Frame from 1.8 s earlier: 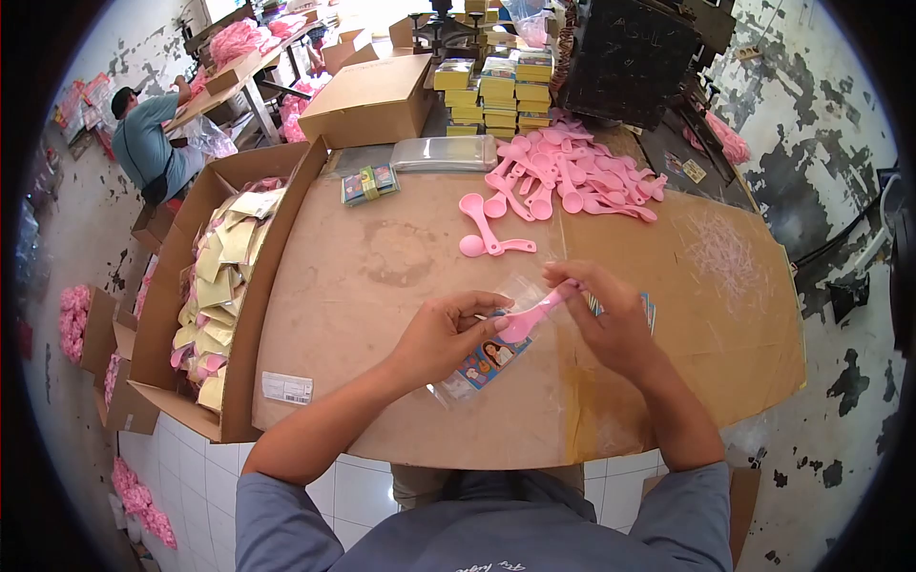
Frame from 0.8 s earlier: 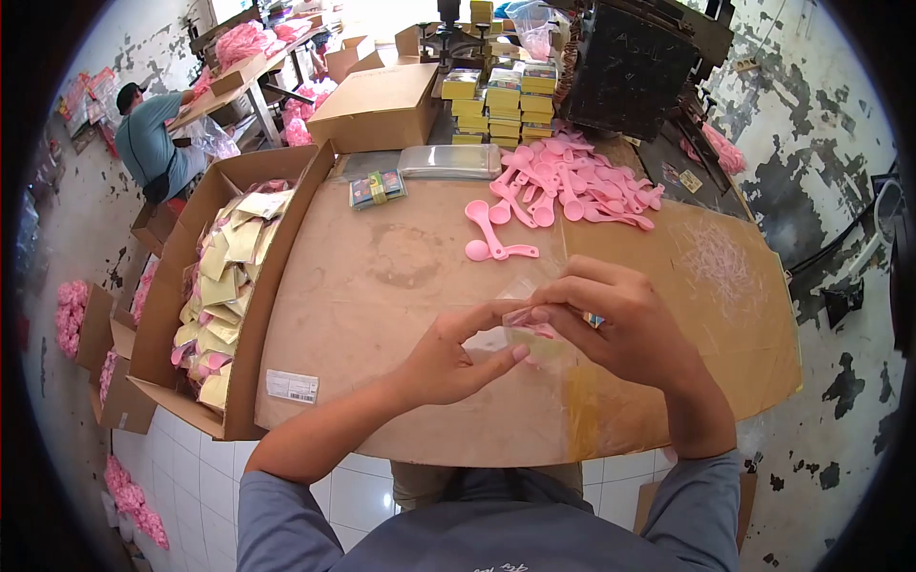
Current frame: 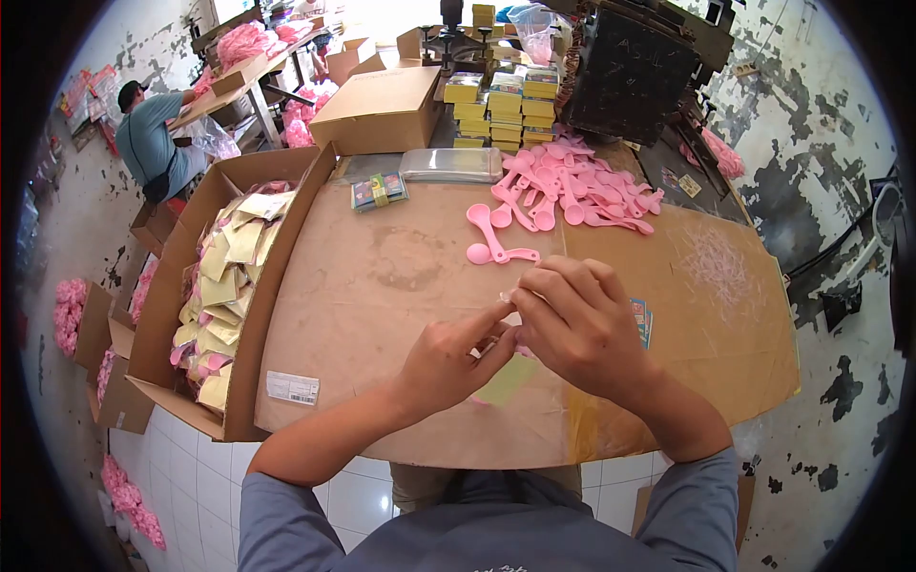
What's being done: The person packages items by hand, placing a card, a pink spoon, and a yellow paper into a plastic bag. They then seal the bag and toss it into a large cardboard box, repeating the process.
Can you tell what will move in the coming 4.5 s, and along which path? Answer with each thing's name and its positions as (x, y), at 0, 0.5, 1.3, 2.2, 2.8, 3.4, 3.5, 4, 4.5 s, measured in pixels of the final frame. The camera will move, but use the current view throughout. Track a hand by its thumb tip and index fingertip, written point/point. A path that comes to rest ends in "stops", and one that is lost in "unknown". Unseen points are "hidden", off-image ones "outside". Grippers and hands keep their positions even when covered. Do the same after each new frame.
clear plastic bag: (508, 360) (505, 337) (524, 333) (541, 335) (533, 331) (328, 171) (265, 200) stops
blue picture card with yellow back: (504, 380) (505, 347) (523, 338) (541, 339) (533, 332) (321, 176) (265, 201) stops
pink plastic spoon: (522, 349) (523, 316) hidden hidden hidden hidden hidden hidden hidden
clear plastic bag: hidden (477, 374) (477, 374) (477, 374) (477, 374) (477, 374) (477, 374) (506, 341) (491, 356)
left hand: (510, 336)/(515, 299) (498, 303)/(506, 294) (502, 309)/(508, 298) (497, 322)/(509, 312) (495, 312)/(504, 299) (322, 196)/(331, 183) (334, 203)/(343, 188) (500, 321)/(492, 303) (495, 315)/(498, 302)
right hand: (528, 321)/(531, 298) (711, 257)/(703, 255) (535, 317)/(527, 306) (554, 318)/(545, 312) (541, 338)/(537, 323) (639, 302)/(629, 294) (680, 303)/(667, 297) (741, 284)/(742, 264) (645, 307)/(645, 296)

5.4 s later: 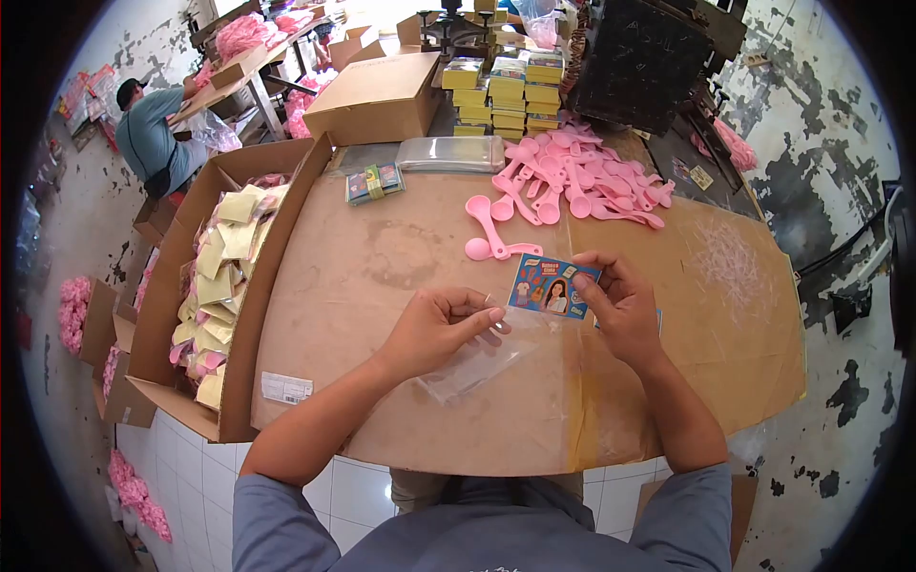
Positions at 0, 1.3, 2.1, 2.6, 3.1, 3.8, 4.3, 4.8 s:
clear plastic bag: (475, 360) (473, 350) (479, 372) (476, 380) (520, 361) (500, 381) (516, 371) (514, 359)
blue picture card with yellow back: (552, 287) (480, 334) (481, 373) (484, 385) (492, 387) (504, 388) (517, 376) (514, 363)
pink plastic spoon: (505, 249) (547, 285) (541, 323) (490, 362) (544, 357) (490, 424) (524, 343) (514, 325)
left hand: (500, 312)/(501, 317) (492, 305)/(497, 297) (509, 334)/(516, 331) (510, 334)/(520, 336) (510, 351)/(533, 315) (504, 344)/(512, 312) (509, 340)/(521, 312) (501, 313)/(512, 298)
right hand: (575, 282)/(571, 261) (582, 272)/(574, 276) (565, 286)/(552, 281) (549, 315)/(504, 279) (553, 345)/(558, 330) (522, 333)/(516, 307) (722, 338)/(717, 340) (674, 280)/(678, 245)

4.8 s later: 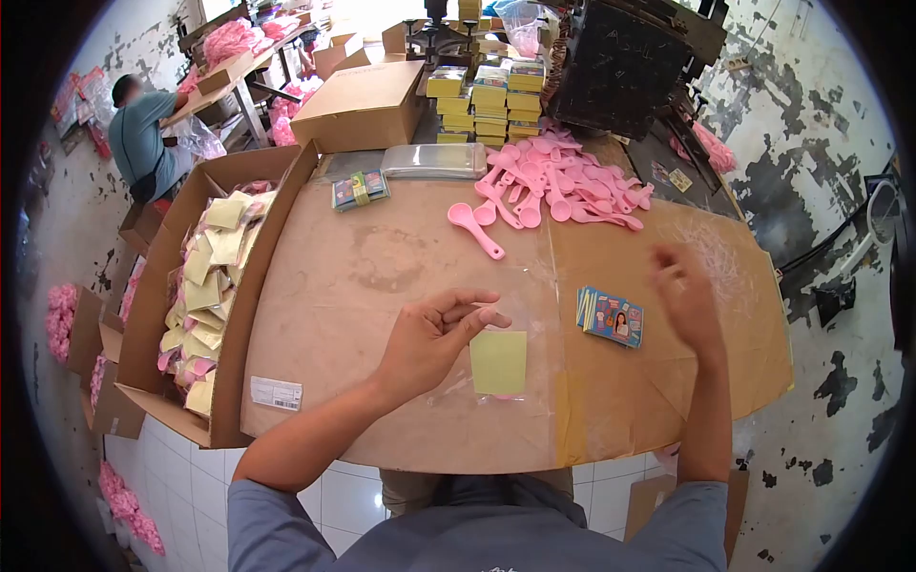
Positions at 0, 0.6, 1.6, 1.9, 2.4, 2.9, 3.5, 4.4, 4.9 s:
clear plastic bag: (499, 357) (504, 351) (502, 339) (503, 322) (228, 220) stops
blue picture card with yellow back: (499, 362) (504, 354) (502, 339) (503, 321) (228, 220) stops
pink plastic spoon: (498, 323) (508, 385) (511, 378) (517, 365) hidden hidden hidden hidden hidden
clear plastic bag: hidden (465, 376) (465, 376) (465, 376) (465, 376) (483, 334) (488, 356) (492, 365) (464, 365)
blue picture card with yellow back: (617, 319) (617, 319) (617, 319) (617, 319) (617, 319) (612, 282) (550, 317) (549, 327) (546, 325)
left hand: (486, 311)/(496, 297) (487, 318)/(497, 307) (484, 318)/(495, 298) (490, 329)/(496, 307) (455, 292)/(448, 272) (475, 313)/(473, 307) (496, 327)/(495, 302) (490, 327)/(496, 311) (486, 334)/(488, 334)
right hand: (653, 277)/(656, 243) (533, 319)/(523, 306) (537, 332)/(526, 309) (539, 328)/(528, 306) (625, 310)/(624, 283) (621, 292)/(621, 276) (556, 320)/(551, 298) (554, 329)/(545, 309) (554, 326)/(546, 307)

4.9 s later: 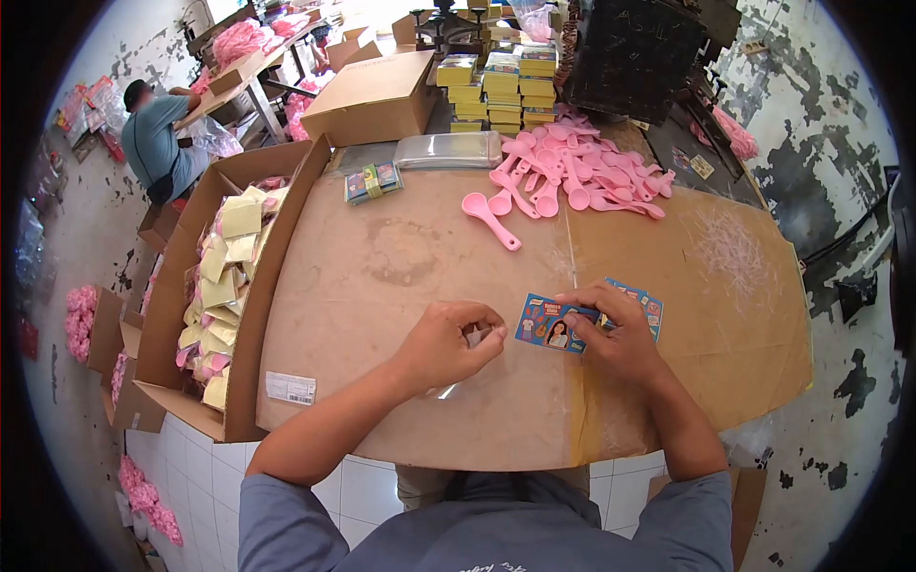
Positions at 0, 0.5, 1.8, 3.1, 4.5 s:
clear plastic bag: (461, 369) (479, 361) (438, 344) (459, 370) (409, 424)
blue picture card with yellow back: (554, 325) (565, 309) (464, 330) (473, 378) (465, 399)
pink plastic spoon: (490, 219) (490, 219) (487, 225) (480, 360) hidden
left hand: (499, 329)/(502, 329) (503, 323)/(503, 327) (480, 289)/(485, 284) (504, 321)/(517, 325) (498, 331)/(500, 294)
right hand: (570, 320)/(562, 300) (581, 308)/(575, 288) (507, 247)/(509, 231) (535, 305)/(528, 289) (513, 318)/(514, 287)

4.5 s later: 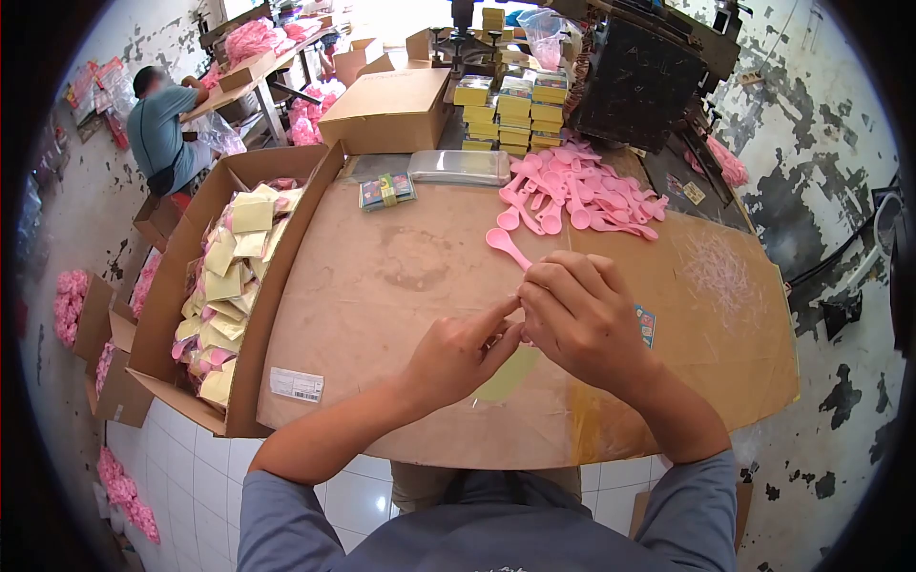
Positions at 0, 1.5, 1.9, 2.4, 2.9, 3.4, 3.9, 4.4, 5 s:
clear plastic bag: (507, 365) (513, 345) (512, 359) (515, 342) (511, 346) (516, 351) (519, 339) (517, 346) (515, 326)
blue picture card with yellow back: (505, 376) (513, 355) (510, 371) (514, 350) (511, 353) (515, 356) (519, 347) (517, 349) (515, 329)
pink plastic spoon: hidden (535, 320) (523, 339) (534, 322) (536, 314) hidden hidden hidden hidden
left hand: (512, 331)/(516, 298) (503, 303)/(512, 286) (509, 328)/(512, 289) (505, 307)/(513, 298) (502, 296)/(508, 305) (506, 304)/(512, 303) (500, 314)/(508, 303) (500, 312)/(508, 305) (511, 305)/(512, 289)
right hand: (530, 317)/(535, 289) (560, 297)/(572, 274) (528, 312)/(528, 283) (713, 262)/(705, 262) (616, 296)/(613, 277) (543, 319)/(537, 311) (559, 310)/(550, 304) (557, 315)/(548, 310) (543, 331)/(536, 298)

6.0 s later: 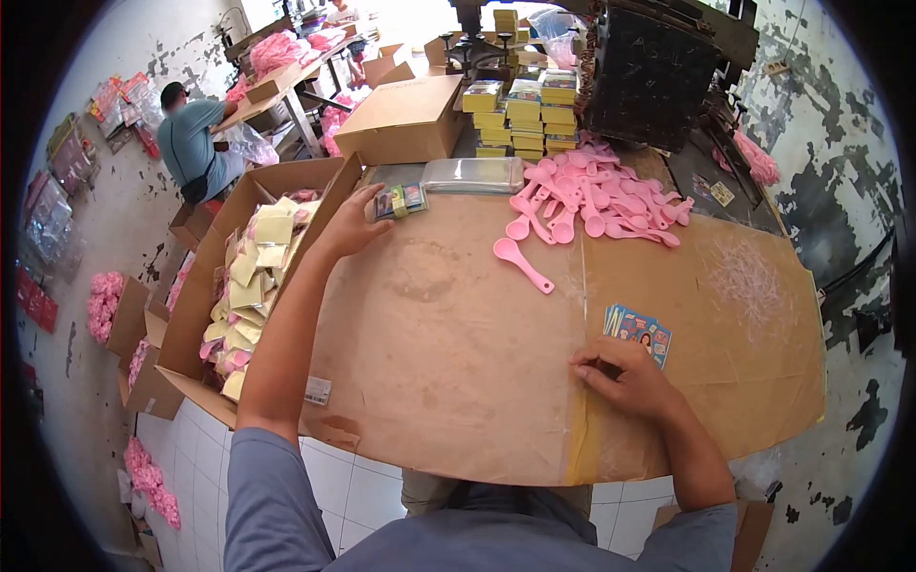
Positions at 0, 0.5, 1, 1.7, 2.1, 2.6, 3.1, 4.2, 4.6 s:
thin stack of clear plastic bags: (472, 174) (472, 174) (472, 174) (499, 174) (502, 175) (499, 167) (483, 224) (511, 354) (513, 354)
blue picture card with yellow back: (646, 336) (646, 336) (646, 336) (646, 336) (646, 336) (646, 336) (646, 336) (643, 337) (599, 342)
left hand: (390, 223)/(382, 185) (386, 225)/(386, 183) (452, 187)/(452, 165) (503, 182)/(498, 172) (503, 175)/(497, 169) (491, 146)/(488, 139) (464, 165)/(476, 168) (509, 319)/(504, 306) (504, 316)/(503, 309)
right hand: (584, 374)/(578, 363) (580, 376)/(575, 370) (576, 380)/(572, 373) (576, 384)/(571, 374) (575, 384)/(571, 373) (576, 385)/(573, 373) (588, 378)/(584, 368) (645, 325)/(649, 312) (609, 341)/(603, 328)

